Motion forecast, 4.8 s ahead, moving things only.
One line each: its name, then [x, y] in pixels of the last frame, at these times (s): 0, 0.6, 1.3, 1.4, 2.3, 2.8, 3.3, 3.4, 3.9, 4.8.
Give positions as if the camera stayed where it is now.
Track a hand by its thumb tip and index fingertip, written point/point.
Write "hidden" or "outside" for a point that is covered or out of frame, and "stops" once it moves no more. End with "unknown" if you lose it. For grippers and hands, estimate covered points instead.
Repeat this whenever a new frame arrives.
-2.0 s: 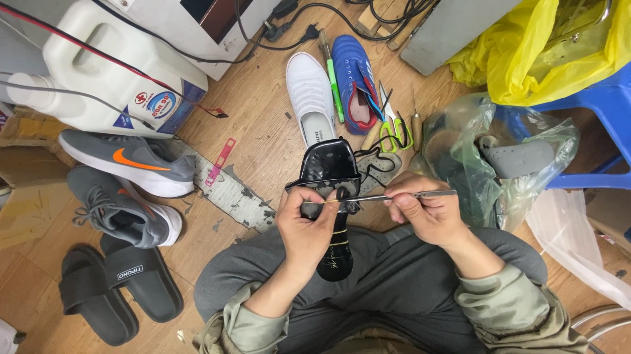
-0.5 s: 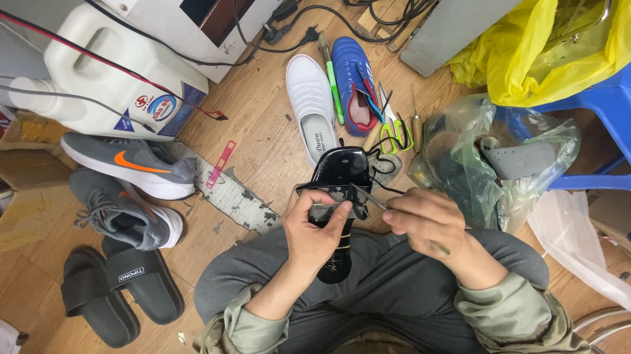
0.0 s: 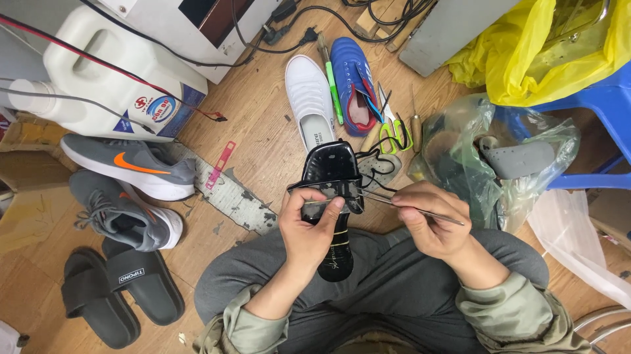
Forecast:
metal tweezers: [412, 207] [406, 207] [409, 206] [403, 206] [423, 203] [408, 205] [466, 160] [448, 190] [396, 211] [620, 80]
black shoelace: [376, 162] [374, 165] [371, 167] [371, 167] [368, 172] [365, 170] [369, 173] [366, 174] [366, 176] [420, 129]
right hand: [403, 204]/[392, 198] [401, 207]/[386, 204] [403, 201]/[392, 197] [399, 201]/[388, 199] [420, 198]/[407, 193] [405, 201]/[395, 199] [458, 156]/[456, 149] [439, 184]/[428, 178] [396, 206]/[383, 203] [606, 96]/[615, 63]

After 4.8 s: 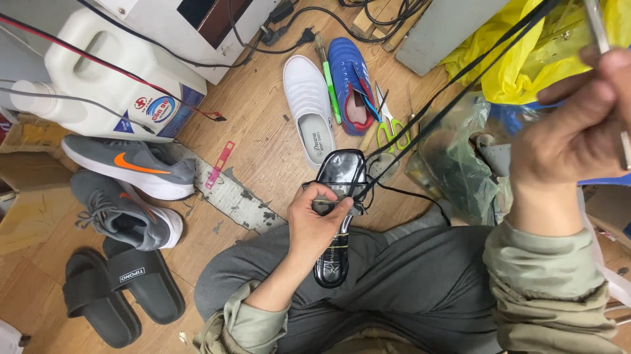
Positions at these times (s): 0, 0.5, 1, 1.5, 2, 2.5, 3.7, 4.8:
glossy black sandal: [337, 214] [337, 212] [336, 212] [337, 215] [338, 210] [338, 207] [323, 197] [329, 204]
metal tweezers: [609, 74] [494, 156] [398, 203] [583, 67] [492, 155] [387, 157] [372, 234] [352, 199]
black shoelace: [419, 123] [375, 178] [365, 178] [418, 122] [380, 133] [376, 140] [367, 180] [373, 156]
left hand: [347, 203]/[333, 204] [342, 197]/[328, 199] [349, 194]/[332, 196] [346, 202]/[331, 201] [342, 202]/[328, 200] [337, 205]/[335, 199] [335, 195]/[314, 184] [341, 199]/[322, 184]
right hand: [597, 89]/[605, 57] [476, 151]/[467, 142] [404, 201]/[388, 199] [578, 77]/[575, 56] [481, 147]/[468, 155] [360, 166]/[365, 167] [348, 244]/[352, 241] [344, 191]/[341, 188]

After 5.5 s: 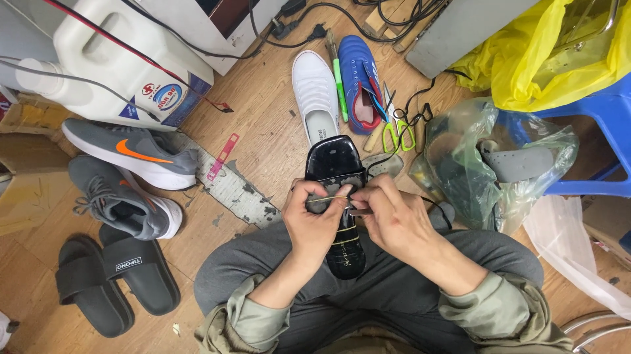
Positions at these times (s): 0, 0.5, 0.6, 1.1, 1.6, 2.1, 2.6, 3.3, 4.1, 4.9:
metal tweezers: [363, 211] [386, 208] [406, 196] [429, 209] [398, 209] [411, 208] [405, 200] [413, 203] [413, 199] [405, 205]
black shoelace: [383, 159] [379, 160] [378, 162] [376, 161] [374, 160] [376, 160] [376, 160] [377, 167] [387, 172] [375, 161]
left hand: [349, 190]/[325, 199] [335, 195]/[329, 191] [333, 194]/[327, 191] [332, 194]/[326, 191] [336, 192]/[328, 193] [339, 193]/[332, 195] [343, 192]/[330, 194] [338, 190]/[326, 192] [344, 193]/[333, 195] [342, 194]/[332, 195]
right hand: [357, 200]/[357, 198] [374, 193]/[362, 189] [399, 187]/[377, 176] [410, 209]/[393, 197] [392, 221]/[374, 209] [413, 211]/[396, 202] [405, 197]/[387, 196] [416, 198]/[395, 196] [411, 202]/[394, 192] [409, 203]/[390, 199]

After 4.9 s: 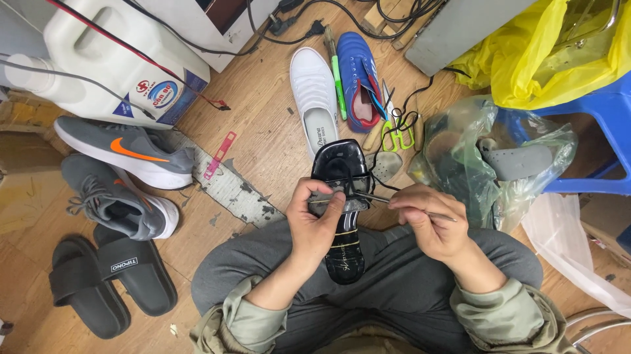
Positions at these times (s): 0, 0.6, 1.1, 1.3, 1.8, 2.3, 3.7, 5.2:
metal tweezers: [405, 206] [442, 199] [406, 208] [427, 186] [419, 209] [413, 219] [394, 216] [419, 195]
left hand: [342, 195]/[331, 196] [346, 199]/[337, 197] [346, 196]/[337, 195] [353, 202]/[343, 198] [344, 198]/[335, 197] stops
right hand: [410, 205]/[391, 201] [435, 197]/[416, 191] [411, 205]/[391, 202] [421, 197]/[410, 179] [418, 202]/[402, 201] [401, 209]/[385, 207] [393, 213]/[379, 210] [418, 192]/[404, 188]

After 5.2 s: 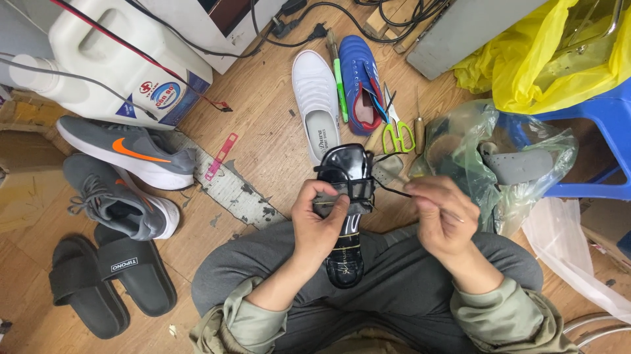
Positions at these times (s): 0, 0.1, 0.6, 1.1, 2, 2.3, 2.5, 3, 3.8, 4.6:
metal tweezers: [424, 195] [463, 178] [484, 135] [409, 208] [477, 165] [416, 175] [411, 172] [403, 173] [406, 172] hidden
black shoelace: [375, 165] [385, 162] [376, 179] [374, 165] [386, 133] [389, 134] stops
left hand: [349, 199]/[339, 197] [351, 204]/[343, 200] [344, 201]/[337, 198] [345, 196]/[335, 195] [339, 203]/[337, 195] [345, 204]/[341, 202] [346, 205]/[343, 203] [359, 206]/[345, 201] [351, 202]/[346, 197] [352, 204]/[359, 204]
right hand: [423, 191]/[409, 188] [457, 168]/[448, 163] [482, 131]/[474, 125] [413, 204]/[397, 204] [476, 162]/[464, 157] [440, 166]/[416, 169] [435, 158]/[412, 166] [428, 159]/[409, 165] [432, 159]/[413, 166] [366, 190]/[381, 180]

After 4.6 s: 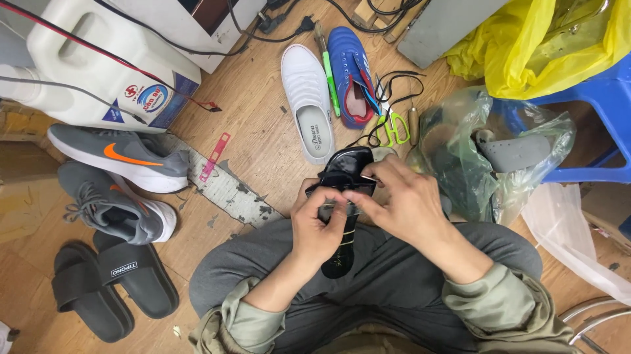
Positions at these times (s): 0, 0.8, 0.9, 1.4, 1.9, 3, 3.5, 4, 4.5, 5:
glossy black sandal: [342, 209] [350, 215] [351, 214] [348, 211] [319, 184] [328, 194] [333, 195] [326, 196] [322, 192] [322, 192]
metal tweezers: hidden [387, 155] [391, 153] [492, 157] [440, 295] [355, 198] [354, 197] [353, 196] [421, 195] [392, 206]
black shoelace: [378, 131] [362, 142] [360, 148] [406, 171] [365, 208] [362, 144] [368, 141] [365, 146] [365, 154] [362, 156]
left hand: [340, 201]/[347, 201] [351, 204]/[356, 195] [354, 204]/[358, 193] [354, 207]/[356, 193] [314, 180]/[310, 162] [340, 192]/[328, 175] [339, 192]/[331, 173] [332, 182]/[324, 184] [322, 184]/[318, 180] [322, 183]/[317, 182]
right hand: [353, 187]/[368, 176] [353, 174]/[360, 139] [353, 168]/[362, 135] [437, 156]/[442, 149] [405, 297]/[403, 296] [340, 184]/[332, 183] [343, 181]/[343, 177] [341, 187]/[343, 186] [408, 190]/[380, 165] [376, 206]/[364, 197]

